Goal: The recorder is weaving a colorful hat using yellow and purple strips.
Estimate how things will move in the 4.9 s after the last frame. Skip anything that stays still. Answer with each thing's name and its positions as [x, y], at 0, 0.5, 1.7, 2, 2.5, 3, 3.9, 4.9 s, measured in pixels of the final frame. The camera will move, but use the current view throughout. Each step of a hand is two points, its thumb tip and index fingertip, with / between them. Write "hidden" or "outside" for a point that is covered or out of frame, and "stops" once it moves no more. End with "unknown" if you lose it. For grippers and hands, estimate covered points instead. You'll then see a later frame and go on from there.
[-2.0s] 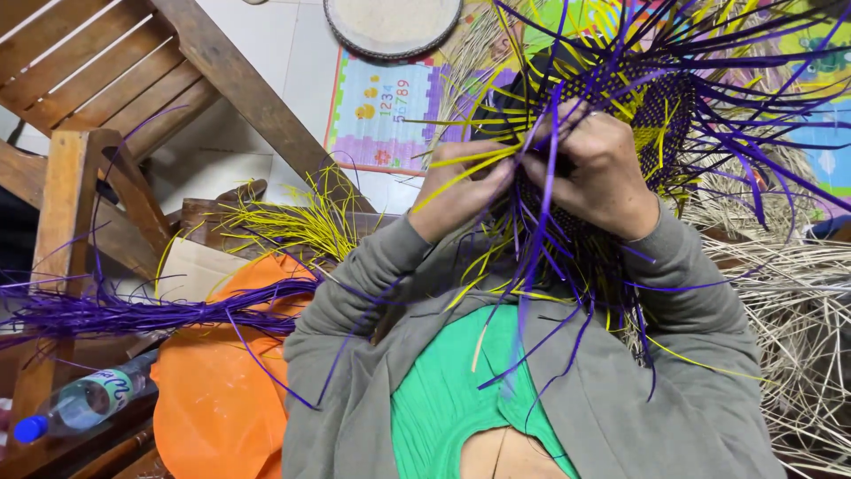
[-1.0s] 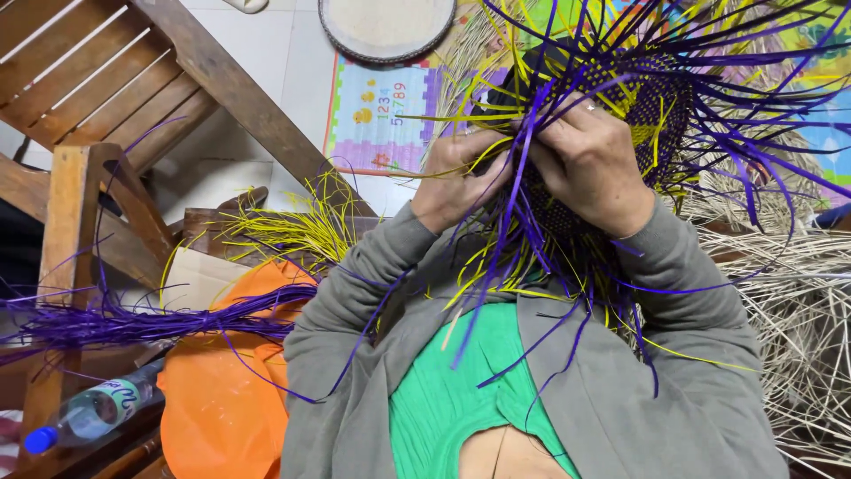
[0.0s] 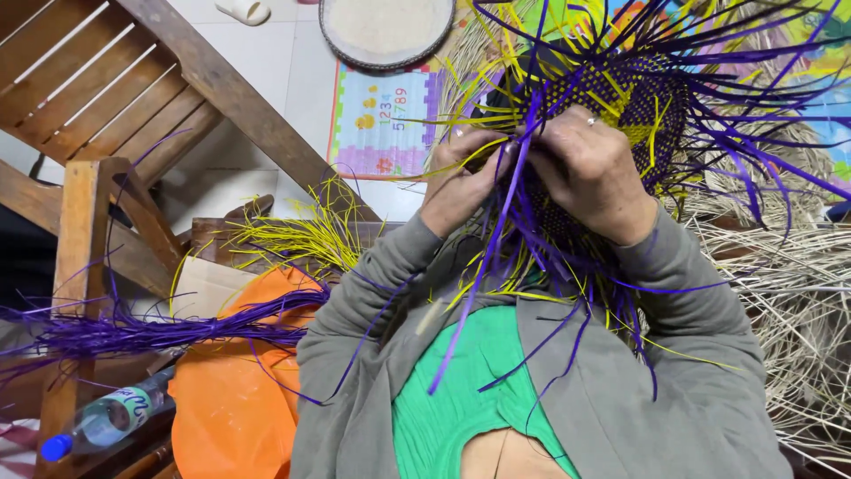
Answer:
left hand: [510, 149]/[508, 140] [514, 167]/[509, 147] [487, 147]/[504, 126] [487, 141]/[489, 141] [497, 153]/[504, 153] [496, 156]/[503, 148] [499, 149]/[507, 138] [504, 151]/[509, 157]
right hand: [531, 153]/[533, 135] [525, 156]/[522, 137] [515, 164]/[523, 135] [524, 158]/[526, 136] [518, 163]/[515, 142] [512, 166]/[524, 145] [518, 150]/[519, 132] [526, 199]/[527, 188]

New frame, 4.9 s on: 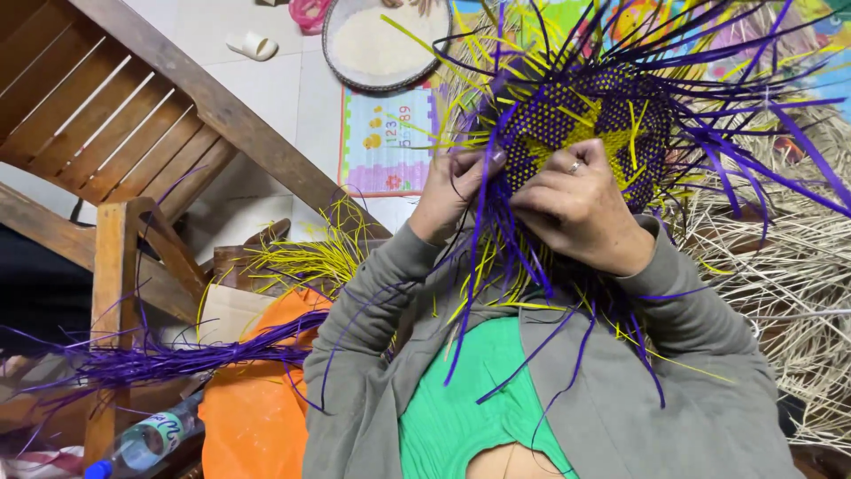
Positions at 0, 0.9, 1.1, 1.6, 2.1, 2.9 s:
purple and yellow woven hat: [585, 140] [578, 159] [580, 158] [569, 149] [543, 130] [547, 126]
left hand: [499, 162]/[505, 168] [452, 119]/[499, 154] [481, 192]/[488, 164] [495, 171]/[500, 169] [469, 155]/[478, 154] [443, 156]/[474, 159]
right hand: [521, 208]/[521, 197] [523, 357]/[511, 324] [526, 359]/[504, 321] [560, 347]/[527, 308] [669, 260]/[665, 239] [633, 201]/[678, 151]

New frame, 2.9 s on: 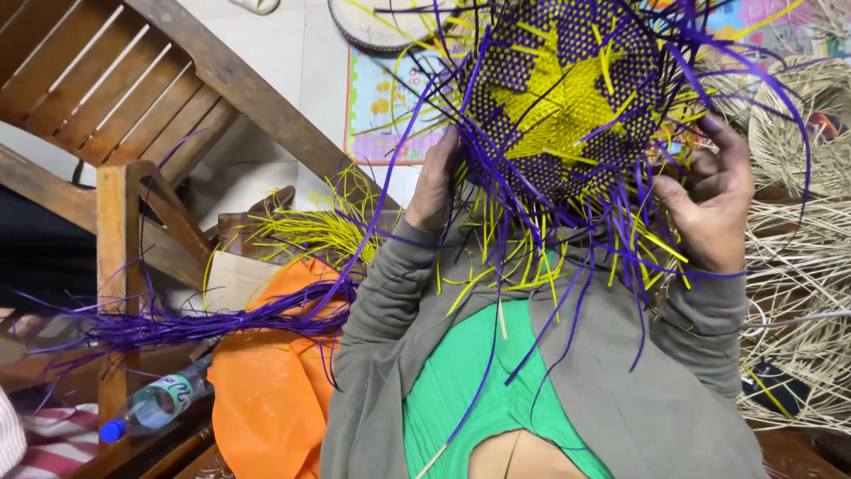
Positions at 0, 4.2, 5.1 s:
purple and yellow woven hat: [561, 100] [407, 163] [407, 163]
bundle of yellow strips: [326, 234] [310, 244] [341, 233]
left hand: [450, 131]/[482, 134] [346, 251]/[357, 238] [378, 250]/[378, 242]

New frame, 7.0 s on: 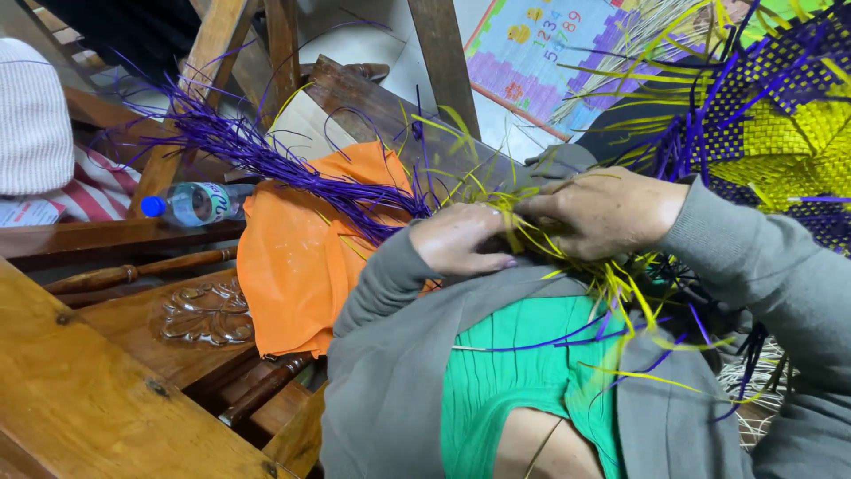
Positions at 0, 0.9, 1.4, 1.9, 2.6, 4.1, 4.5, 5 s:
bundle of yellow strips: [532, 226] [506, 221] [495, 185] [426, 133] stops
single yellow strip: hidden [460, 145] [370, 134] [451, 148] [602, 174] [627, 173] [635, 168] [633, 158]
left hand: [509, 264]/[512, 240] [467, 143]/[478, 148] [266, 107]/[288, 94] [459, 156]/[480, 135] [567, 156]/[569, 137] [559, 176]/[569, 165] [575, 179]/[577, 184] [539, 171]/[541, 178]
right hand: [556, 246]/[518, 208] [556, 257]/[520, 233] [541, 225]/[515, 174] [591, 178]/[582, 119] [661, 227]/[639, 204] [692, 182]/[702, 170] [697, 174]/[707, 161] [734, 160]/[748, 150]

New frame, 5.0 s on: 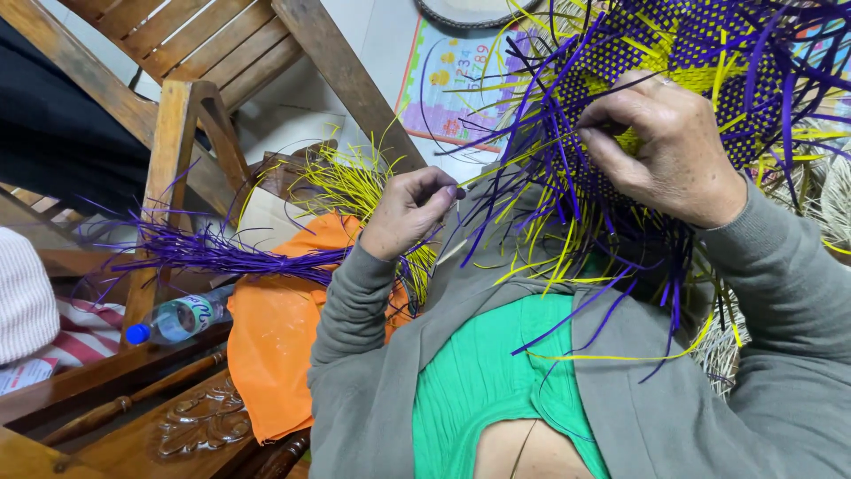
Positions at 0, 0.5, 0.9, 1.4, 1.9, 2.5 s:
single yellow strip: [519, 158] [528, 142] [528, 145] [630, 226] [598, 198] [571, 359]
left hand: [452, 194]/[459, 198] [436, 193]/[438, 193] [434, 192]/[435, 192] [431, 191]/[419, 194] [310, 198]/[300, 194] [548, 306]/[551, 304]
right hand: [589, 135]/[595, 123] [640, 105]/[643, 102] [649, 95]/[656, 90] [688, 112]/[688, 115] [654, 142]/[656, 133] [588, 314]/[583, 304]

